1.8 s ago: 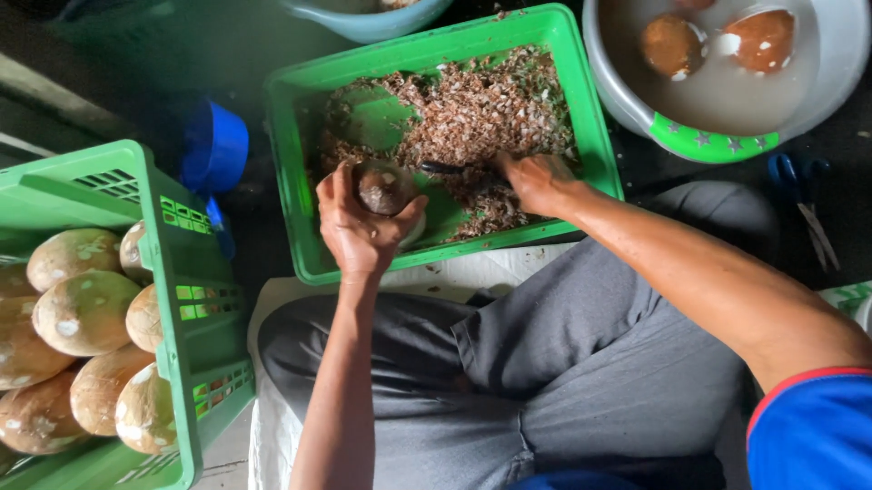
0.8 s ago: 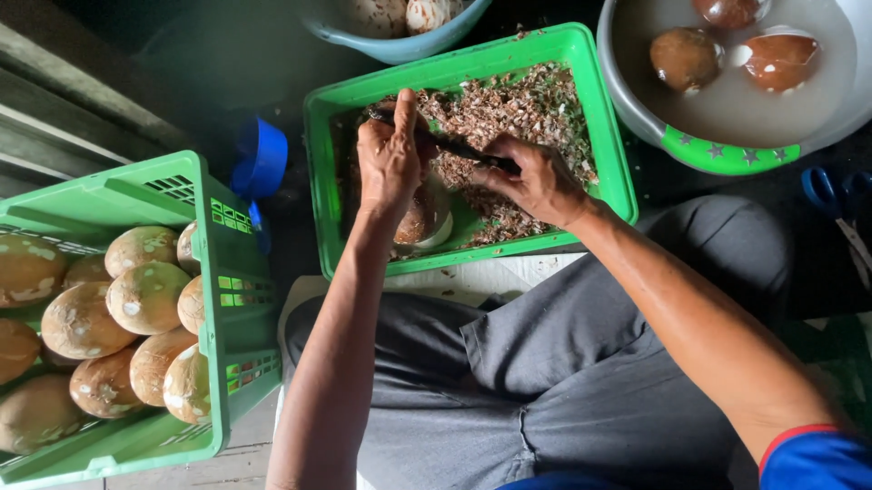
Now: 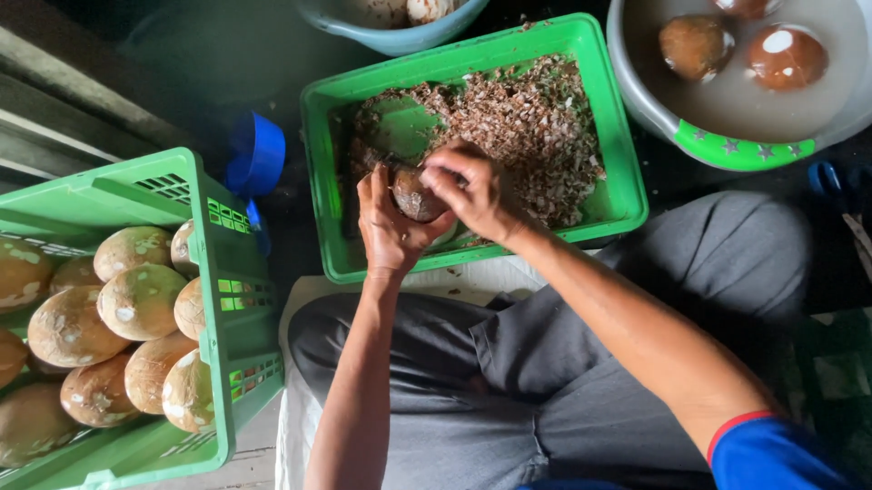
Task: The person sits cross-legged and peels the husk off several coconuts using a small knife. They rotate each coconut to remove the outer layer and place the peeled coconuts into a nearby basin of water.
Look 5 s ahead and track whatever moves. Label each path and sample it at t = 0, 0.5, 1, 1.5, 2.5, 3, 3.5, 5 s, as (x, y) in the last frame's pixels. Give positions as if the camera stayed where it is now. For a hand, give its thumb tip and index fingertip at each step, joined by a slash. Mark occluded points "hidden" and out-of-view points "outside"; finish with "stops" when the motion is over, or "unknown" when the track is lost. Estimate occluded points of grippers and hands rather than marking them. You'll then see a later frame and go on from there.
small dark peeling knife: (410, 155) (359, 157) (399, 152) (444, 133) (437, 141) (374, 159) (370, 159) (414, 149)
left hand: (455, 220)/(385, 164) (451, 215)/(386, 165) (452, 210)/(389, 166) (460, 221)/(386, 173) (454, 232)/(400, 157) (450, 216)/(397, 170) (451, 203)/(396, 164) (460, 212)/(403, 163)
right hand: (423, 174)/(423, 171) (393, 167)/(390, 159) (412, 162)/(411, 165) (443, 152)/(442, 150) (445, 161)/(439, 160) (393, 166)/(388, 163) (398, 175)/(399, 170) (425, 161)/(424, 160)

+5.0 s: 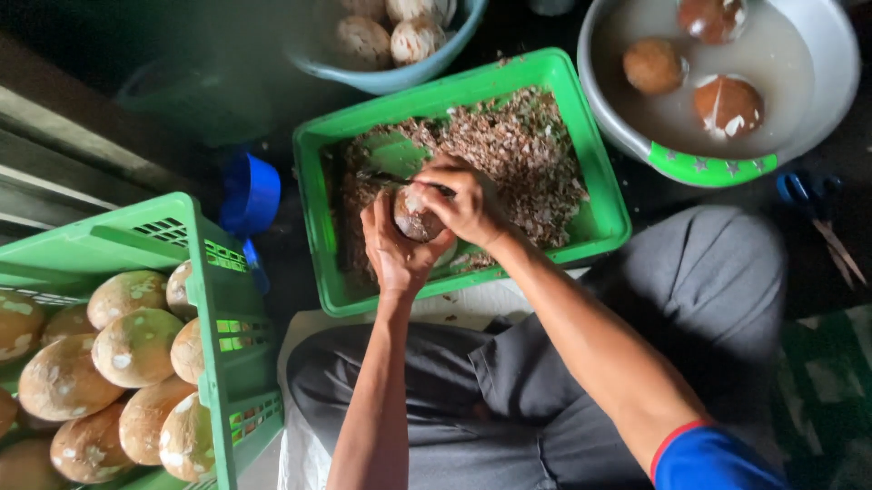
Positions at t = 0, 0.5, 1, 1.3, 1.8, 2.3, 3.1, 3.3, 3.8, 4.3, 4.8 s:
brown-skinned coconut: (420, 214) (424, 207) (426, 205) (423, 212) (422, 213) (428, 206) (429, 203) (427, 203) (427, 197) (421, 206) (421, 198)
small dark peeling knife: (406, 181) (408, 155) (428, 149) (380, 226) (413, 188) (441, 157) (416, 160) (417, 163) (433, 158) (391, 179) (399, 171)
left hand: (452, 235)/(395, 190) (455, 233)/(398, 178) (461, 230)/(392, 182) (452, 232)/(396, 183) (462, 233)/(391, 190) (458, 231)/(402, 187) (456, 232)/(400, 182) (457, 228)/(400, 182) (460, 215)/(402, 177) (455, 234)/(400, 185) (460, 216)/(396, 174)
right hand: (416, 189)/(415, 188) (411, 163)/(412, 167) (427, 160)/(430, 162) (399, 224)/(393, 219) (413, 194)/(412, 195) (440, 172)/(446, 169) (425, 166)/(425, 166) (425, 174)/(425, 170) (431, 172)/(428, 168) (410, 182)/(406, 183) (421, 181)/(418, 179)

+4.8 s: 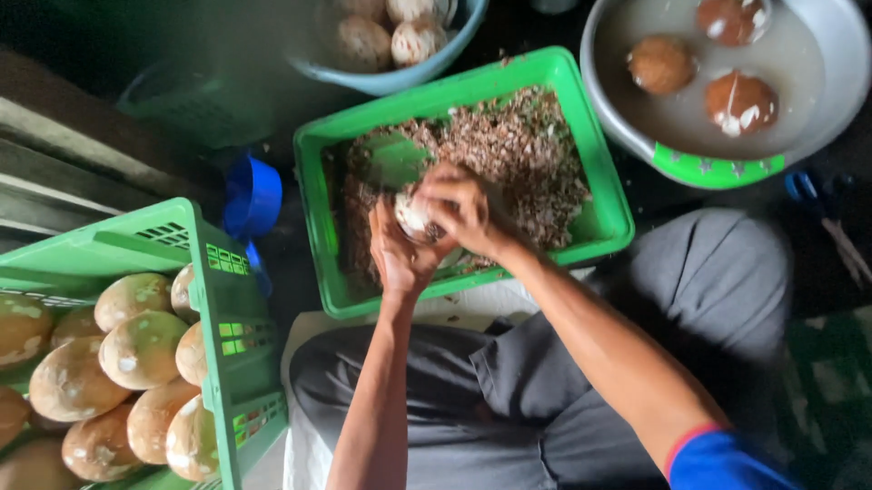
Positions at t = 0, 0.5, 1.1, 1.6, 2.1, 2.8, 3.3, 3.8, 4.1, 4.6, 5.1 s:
brown-skinned coconut: (420, 216) (414, 216) (420, 225) (422, 217) (426, 222) (433, 223) (422, 225) (426, 230) (436, 230) stops
small dark peeling knife: (396, 192) (376, 248) (389, 211) (395, 199) (421, 183) (453, 163) (390, 251) (396, 258) (446, 201) (415, 191) (412, 195)
left hand: (459, 233)/(394, 194) (450, 232)/(393, 206) (452, 247)/(402, 215) (456, 241)/(402, 196) (460, 254)/(406, 196) (469, 251)/(395, 204) (448, 241)/(405, 209) (447, 248)/(399, 218) (474, 243)/(401, 210) (471, 257)/(410, 208) (470, 253)/(407, 205)
right hand: (418, 201)/(416, 198) (397, 245)/(399, 242) (417, 217)/(416, 216) (420, 208)/(418, 206) (414, 188)/(413, 183) (458, 177)/(455, 177) (407, 247)/(403, 241) (415, 259)/(414, 256) (454, 207)/(450, 209) (427, 198)/(429, 194) (429, 207)/(433, 208)

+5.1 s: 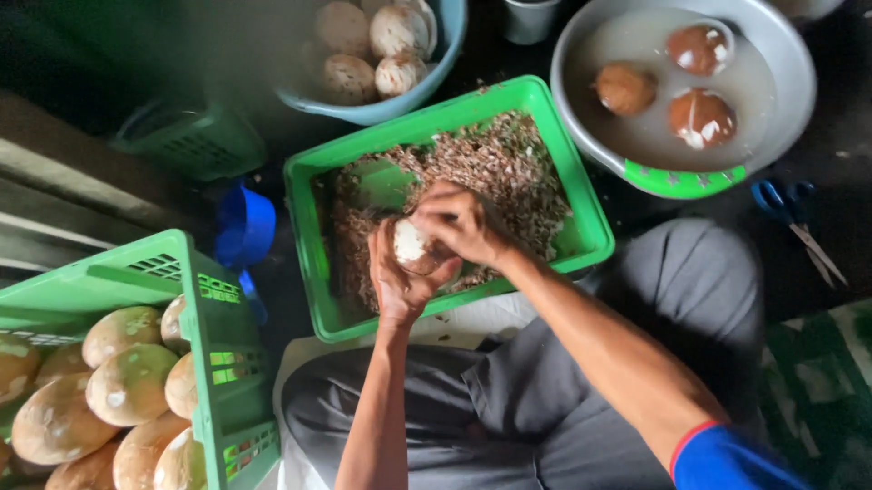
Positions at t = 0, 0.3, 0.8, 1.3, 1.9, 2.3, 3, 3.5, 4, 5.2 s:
small dark peeling knife: (398, 211) (414, 205) (441, 197) (382, 254) (422, 214) (379, 250) (390, 201) (432, 191) (412, 212) (393, 225)
left hand: (455, 266)/(393, 220) (453, 265)/(400, 222) (455, 278)/(391, 207) (449, 252)/(393, 215) (450, 261)/(375, 219) (437, 262)/(379, 231) (449, 261)/(382, 226) (456, 268)/(376, 212) (451, 250)/(398, 218) (458, 246)/(393, 209)
right hand: (415, 222)/(418, 223) (412, 224)/(412, 221) (448, 204)/(449, 211) (407, 237)/(408, 237) (474, 209)/(455, 201) (409, 241)/(407, 238) (399, 217)/(400, 214) (437, 210)/(443, 206) (417, 215)/(417, 218) (409, 211)/(412, 213)

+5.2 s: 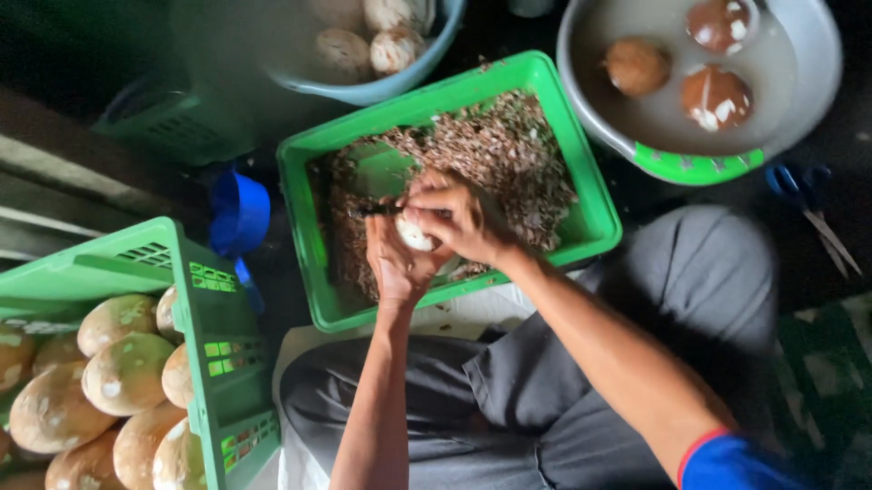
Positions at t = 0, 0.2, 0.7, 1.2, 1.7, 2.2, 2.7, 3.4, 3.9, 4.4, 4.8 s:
brown-skinned coconut: (421, 226) (415, 221) (417, 226) (417, 232) (421, 214) (418, 220) (431, 209) (423, 214) (428, 207) (428, 219) (429, 220)
small dark peeling knife: (388, 210) (391, 182) (393, 180) (396, 178) (422, 171) (388, 176) (425, 153) (402, 172) (432, 161) (383, 177) (440, 162)
left hand: (457, 231)/(388, 192) (450, 234)/(393, 192) (455, 249)/(398, 199) (452, 247)/(394, 189) (454, 251)/(385, 200) (454, 244)/(385, 196) (460, 242)/(394, 185) (454, 236)/(393, 188) (461, 224)/(384, 179) (461, 236)/(381, 196) (463, 242)/(379, 192)
right hand: (404, 194)/(408, 196) (412, 188)/(411, 190) (403, 196)/(402, 190) (408, 185)/(411, 183) (428, 193)/(428, 193) (408, 201)/(405, 200) (432, 188)/(427, 189) (407, 186)/(408, 189) (433, 175)/(433, 181) (394, 187)/(391, 181) (443, 175)/(442, 173)

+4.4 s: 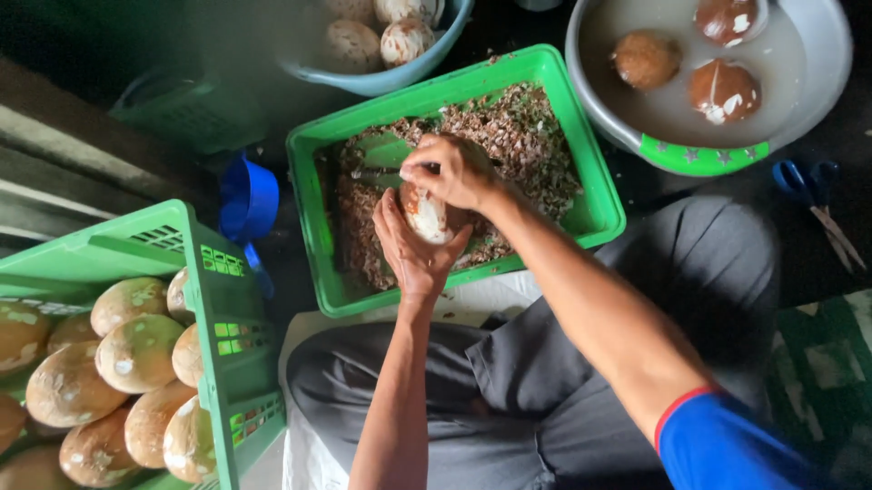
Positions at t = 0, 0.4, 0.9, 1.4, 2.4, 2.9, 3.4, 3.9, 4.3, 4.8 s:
small dark peeling knife: (391, 170) (447, 157) (393, 193) (389, 199) (383, 214) (386, 216) (413, 191) (463, 134) (405, 186) (415, 166)
left hand: (466, 230)/(388, 189) (467, 236)/(387, 185) (464, 227)/(403, 192) (459, 229)/(396, 186) (457, 236)/(403, 193) (459, 230)/(401, 195) (468, 221)/(404, 185) (476, 229)/(396, 179) (472, 230)/(417, 191) (464, 223)/(414, 184)
right hand: (402, 180)/(399, 174) (449, 170)/(448, 169) (412, 185)/(410, 183) (416, 198)/(415, 192) (414, 200)/(415, 199) (420, 198)/(416, 190) (429, 187)/(430, 185) (456, 157)/(459, 152) (423, 177)/(425, 179) (419, 180)/(420, 178)

